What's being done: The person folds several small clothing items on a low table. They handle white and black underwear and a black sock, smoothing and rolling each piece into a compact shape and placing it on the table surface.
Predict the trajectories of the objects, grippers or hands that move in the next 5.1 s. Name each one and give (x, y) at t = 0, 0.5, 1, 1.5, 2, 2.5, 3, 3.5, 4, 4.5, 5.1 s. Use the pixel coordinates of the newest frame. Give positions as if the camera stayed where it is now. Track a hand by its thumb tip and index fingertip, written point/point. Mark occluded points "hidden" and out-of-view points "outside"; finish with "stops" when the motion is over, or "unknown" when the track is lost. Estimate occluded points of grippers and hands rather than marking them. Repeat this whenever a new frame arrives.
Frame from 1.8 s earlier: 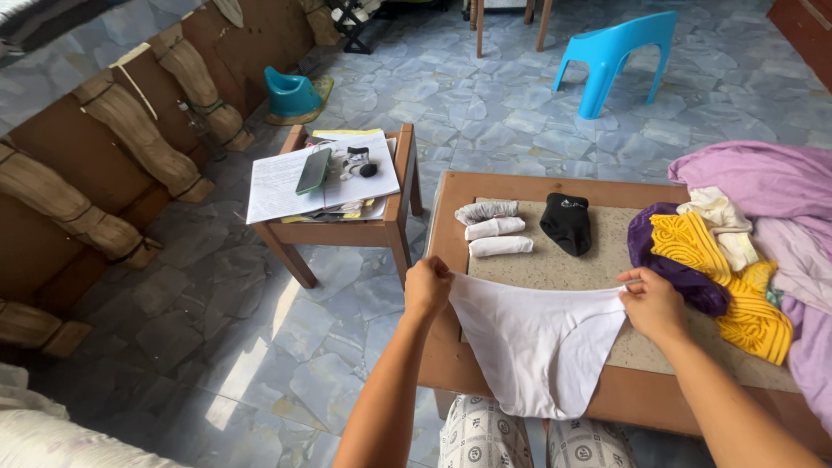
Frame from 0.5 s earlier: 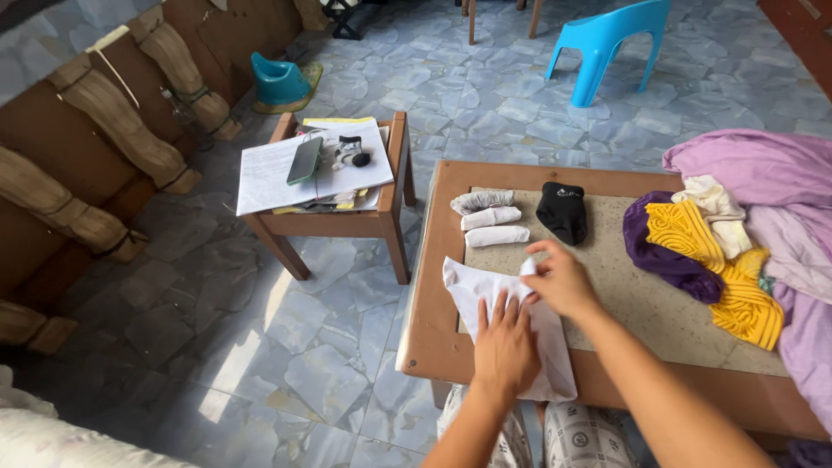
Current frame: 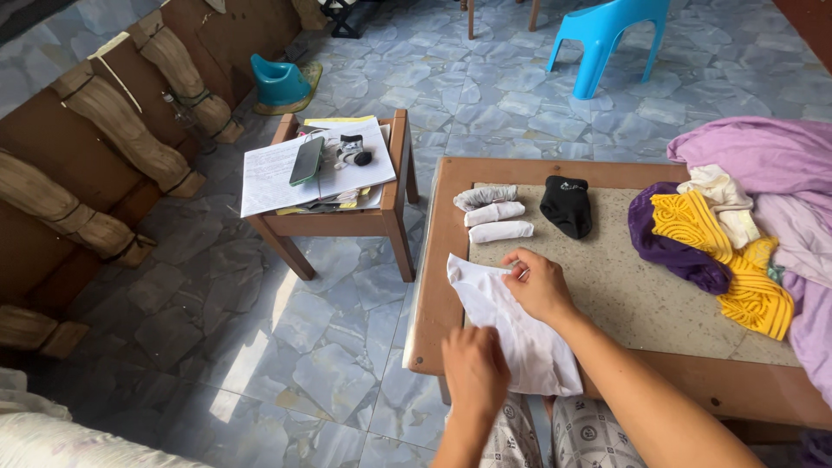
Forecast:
white underwear: (523, 328) (522, 326) (524, 325) (510, 324) (536, 331) (540, 329) (536, 334) (537, 339) (540, 333) (539, 329) (538, 326)
left hand: (493, 344)/(497, 344) (492, 278)/(481, 274) (493, 268)/(492, 270) (458, 269)/(445, 265) (545, 291)/(546, 282) (521, 317)/(522, 295) (507, 419)/(518, 383) (516, 393)/(508, 373) (528, 380)/(523, 367) (526, 374)/(529, 369) (529, 389)/(527, 379)
right hand: (505, 278)/(506, 267) (540, 296)/(535, 272) (548, 286)/(544, 270) (498, 325)/(504, 280) (561, 268)/(554, 272) (545, 275)/(553, 272) (572, 405)/(567, 372) (573, 402)/(568, 388) (569, 387)/(568, 381) (566, 367)/(560, 364) (563, 370)/(559, 361)

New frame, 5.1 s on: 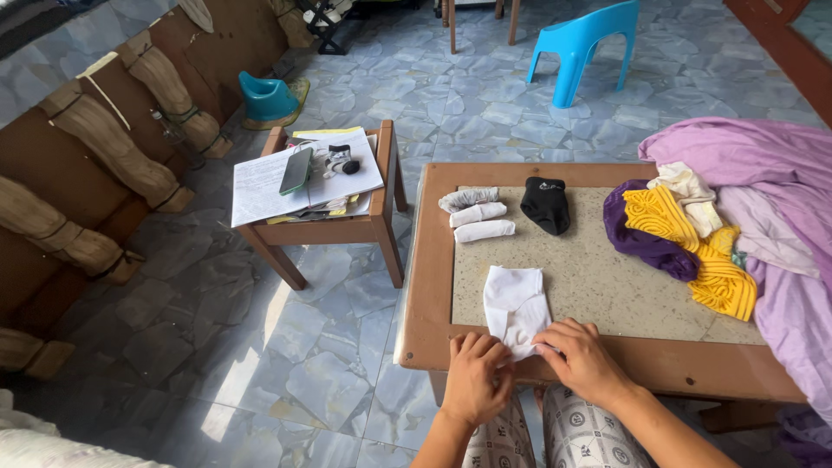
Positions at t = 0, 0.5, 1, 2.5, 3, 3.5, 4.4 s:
white underwear: (516, 309) (514, 307) (510, 301) (511, 293) stops
left hand: (509, 367)/(507, 358) (499, 342)/(495, 331) (505, 344)/(503, 338) (501, 338)/(503, 326) (494, 330)/(501, 318) (500, 328)/(500, 317) (490, 322)/(494, 312)
right hand: (541, 349)/(537, 341) (544, 358)/(532, 342) (531, 334)/(528, 328) (527, 323)/(522, 316) (525, 333)/(521, 316) (521, 318)/(516, 309) (521, 309)/(519, 306)

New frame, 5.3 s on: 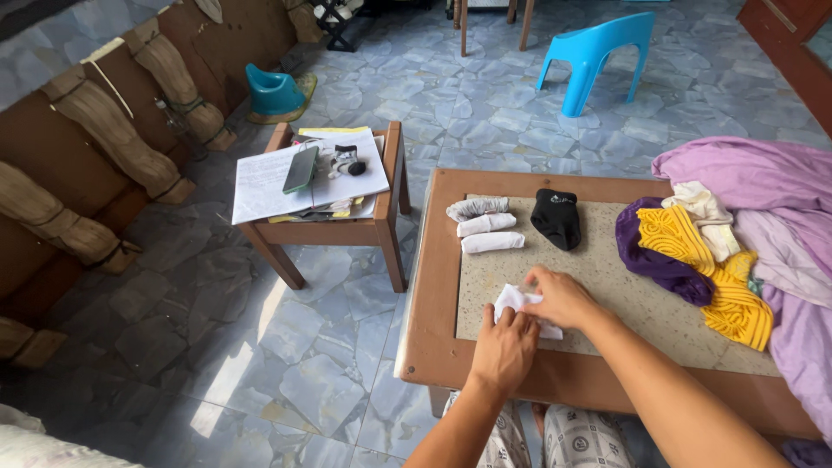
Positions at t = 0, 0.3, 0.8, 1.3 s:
left hand: (527, 336)/(529, 319) (524, 338)/(524, 330) (526, 323)/(514, 317) (512, 300)/(511, 292)
right hand: (525, 307)/(532, 286) (533, 309)/(539, 296) (536, 313)/(535, 306) (542, 325)/(527, 313)

